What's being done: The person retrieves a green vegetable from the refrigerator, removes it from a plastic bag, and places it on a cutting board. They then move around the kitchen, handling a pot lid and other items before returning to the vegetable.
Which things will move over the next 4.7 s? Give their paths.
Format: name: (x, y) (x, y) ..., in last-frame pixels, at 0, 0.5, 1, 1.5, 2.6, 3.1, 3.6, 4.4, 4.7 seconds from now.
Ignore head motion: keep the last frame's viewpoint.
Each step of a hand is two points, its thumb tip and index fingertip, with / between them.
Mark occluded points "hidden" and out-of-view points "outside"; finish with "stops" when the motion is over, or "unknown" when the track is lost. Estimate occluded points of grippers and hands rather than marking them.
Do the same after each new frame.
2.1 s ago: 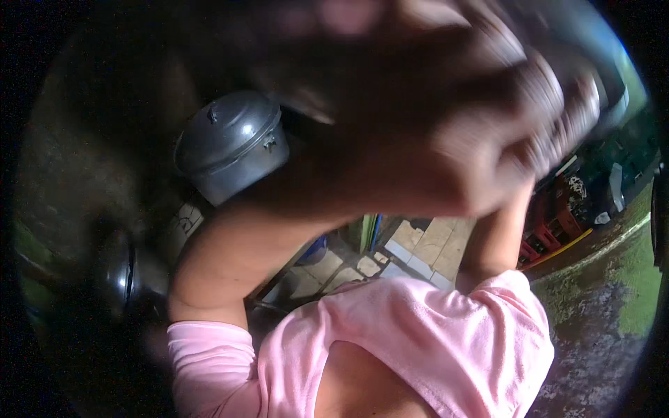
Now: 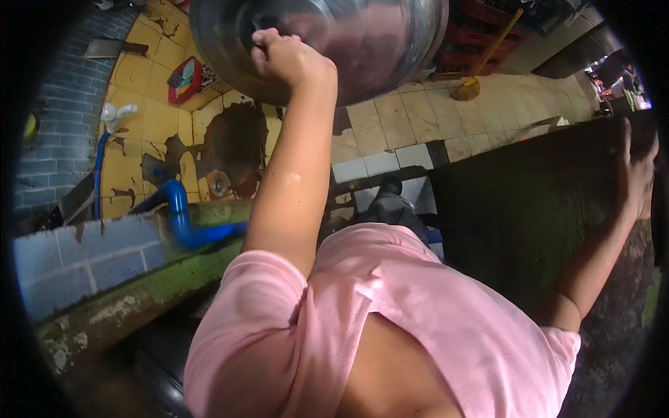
large domed metal wok lid: (319, 44) outside outside outside outside outside outside stops
left hand: (254, 36)/(268, 30) outside/(138, 5) outside outside outside outside unknown

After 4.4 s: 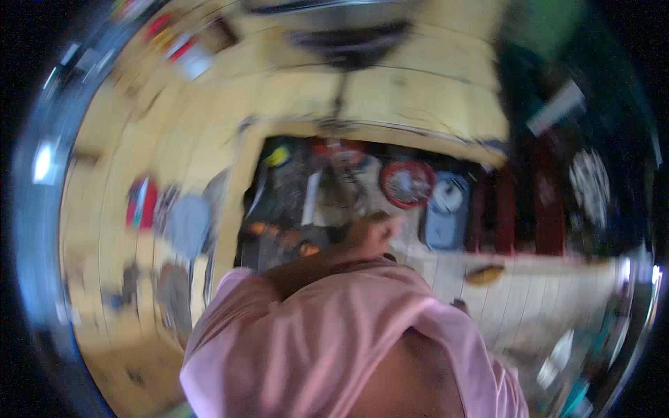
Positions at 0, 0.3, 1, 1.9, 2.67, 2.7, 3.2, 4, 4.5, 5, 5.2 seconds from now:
left hand: (394, 231)/(396, 221) (368, 227)/(369, 220) (143, 295)/(145, 292) (330, 233)/(330, 237) (349, 235)/(344, 234) (341, 233)/(337, 232) (323, 243)/(321, 239) (309, 244)/(310, 241) (318, 252)/(317, 247) (361, 267)/(359, 264) (369, 278)/(366, 274)
right hand: (448, 301)/(454, 295) (456, 246)/(458, 244) (325, 266)/(324, 261) (434, 310)/(435, 310) (435, 325)/(436, 322) (440, 321)/(441, 318) (386, 302)/(391, 297) (385, 318)/(391, 315) (402, 327)/(406, 325) (412, 351)/(409, 351) (417, 348)/(412, 346)

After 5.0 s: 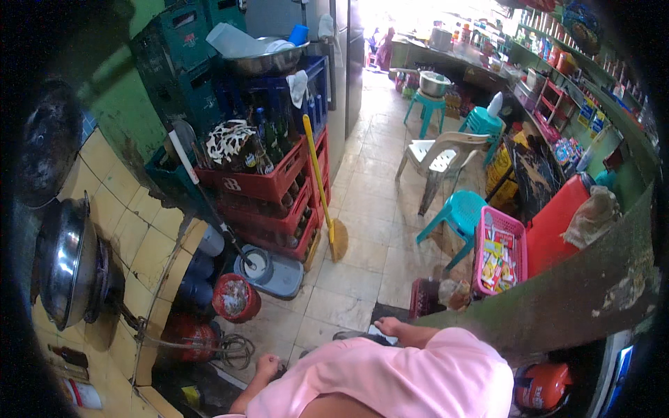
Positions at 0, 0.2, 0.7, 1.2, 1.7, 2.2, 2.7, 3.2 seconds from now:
left hand: (278, 358)/(277, 359) (286, 354)/(284, 356) (268, 362)/(267, 362) (247, 361)/(248, 360) (256, 338)/(255, 338) (303, 357)/(300, 352) (311, 363)/(306, 362) (326, 342)/(322, 338)
right hand: (372, 322)/(378, 324) (370, 317)/(372, 320) (368, 321)/(368, 325) (375, 352)/(369, 352) (456, 390)/(450, 392) (510, 391)/(491, 388) (508, 366)/(500, 365) (439, 373)/(436, 373)

